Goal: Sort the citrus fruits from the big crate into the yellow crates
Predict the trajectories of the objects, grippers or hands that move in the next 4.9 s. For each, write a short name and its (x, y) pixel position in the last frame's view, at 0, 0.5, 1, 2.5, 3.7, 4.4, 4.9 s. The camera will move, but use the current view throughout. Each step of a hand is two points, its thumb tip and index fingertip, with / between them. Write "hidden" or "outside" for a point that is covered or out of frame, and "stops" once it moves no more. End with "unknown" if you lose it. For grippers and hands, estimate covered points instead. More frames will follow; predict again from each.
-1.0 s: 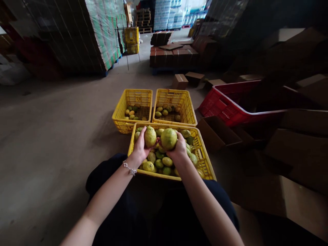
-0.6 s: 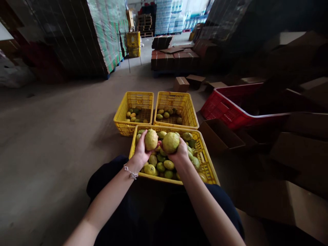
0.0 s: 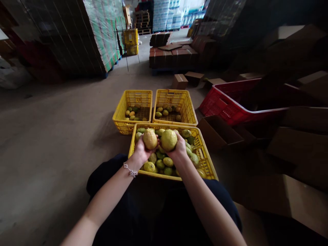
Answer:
left hand: (143, 133)/(152, 131) (139, 129)/(147, 131) (139, 132)/(145, 129) (141, 130)/(145, 131) (141, 129)/(146, 130) (141, 132)/(147, 131) (141, 129)/(150, 129)

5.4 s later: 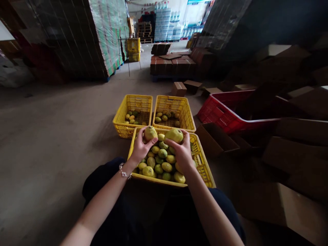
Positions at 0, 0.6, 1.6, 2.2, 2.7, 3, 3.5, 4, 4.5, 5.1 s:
yellow lemon: (150, 134) (151, 137) (149, 141) (150, 141) (150, 140) (150, 140) (151, 140) (152, 137) (150, 136) (149, 138)
large yellow-green citrus: (174, 136) (174, 140) (173, 139) (168, 142) (164, 142) (164, 142) (165, 141) (167, 139) (164, 139) (164, 140)
left hand: (156, 137)/(147, 128) (161, 142)/(150, 132) (144, 131)/(150, 137) (146, 132)/(155, 136) (146, 132)/(152, 137) (145, 135)/(152, 138) (155, 132)/(155, 134) (159, 136)/(153, 134) (152, 131)/(152, 133) (150, 133)/(150, 133)
right hand: (166, 138)/(177, 131) (166, 142)/(176, 134) (169, 137)/(176, 133) (170, 134)/(165, 135) (165, 132)/(161, 138) (165, 132)/(159, 140) (160, 140)/(166, 134) (159, 142)/(169, 136) (162, 138)/(164, 133) (164, 136)/(162, 138)

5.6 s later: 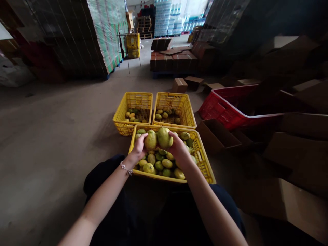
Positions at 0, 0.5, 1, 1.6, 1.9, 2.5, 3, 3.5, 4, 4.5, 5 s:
yellow lemon: (151, 140) (152, 140) (151, 141) (148, 139) (147, 139) (143, 138) (146, 140) (150, 147) (150, 147) (144, 137) (145, 136)
large yellow-green citrus: (163, 138) (165, 139) (167, 140) (168, 143) (166, 139) (167, 140) (167, 142) (171, 147) (171, 147) (164, 137) (166, 138)
left hand: (148, 132)/(152, 133) (153, 130)/(154, 132) (148, 127)/(155, 130) (146, 130)/(151, 131) (146, 129)/(150, 131) (140, 129)/(142, 130) (141, 133)/(147, 130) (151, 134)/(157, 145) (150, 133)/(153, 142) (140, 129)/(146, 128) (142, 129)/(149, 132)

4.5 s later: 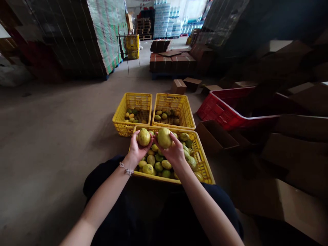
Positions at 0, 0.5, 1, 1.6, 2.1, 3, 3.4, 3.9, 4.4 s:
large yellow-green citrus: (165, 138) (166, 139) (166, 139) (166, 140) (167, 141) (165, 142) (165, 142) (171, 143) (170, 144)
left hand: (140, 130)/(146, 129) (142, 130)/(149, 133) (145, 129)/(150, 133) (145, 133)/(151, 130) (145, 130)/(150, 130) (144, 128)/(153, 128) (145, 128)/(150, 129) (146, 129)/(155, 130) (143, 126)/(151, 131)

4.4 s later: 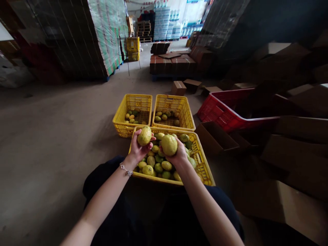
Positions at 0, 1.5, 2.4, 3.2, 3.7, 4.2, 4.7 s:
yellow lemon: (145, 136) (154, 140) (150, 143) (144, 137) (150, 138) (150, 138) (150, 158)
large yellow-green citrus: (169, 145) (170, 142) (163, 144) (173, 140) (171, 138) (170, 139) (183, 140)
left hand: (142, 127)/(151, 132) (160, 144)/(151, 135) (149, 135)/(152, 139) (140, 129)/(147, 124) (146, 129)/(150, 122) (145, 129)/(149, 123) (151, 151)/(156, 150)
right hand: (170, 135)/(169, 136) (161, 145)/(171, 136) (161, 138)/(162, 136) (178, 133)/(173, 126) (176, 130)/(175, 122) (178, 131)/(174, 123) (191, 135)/(188, 125)

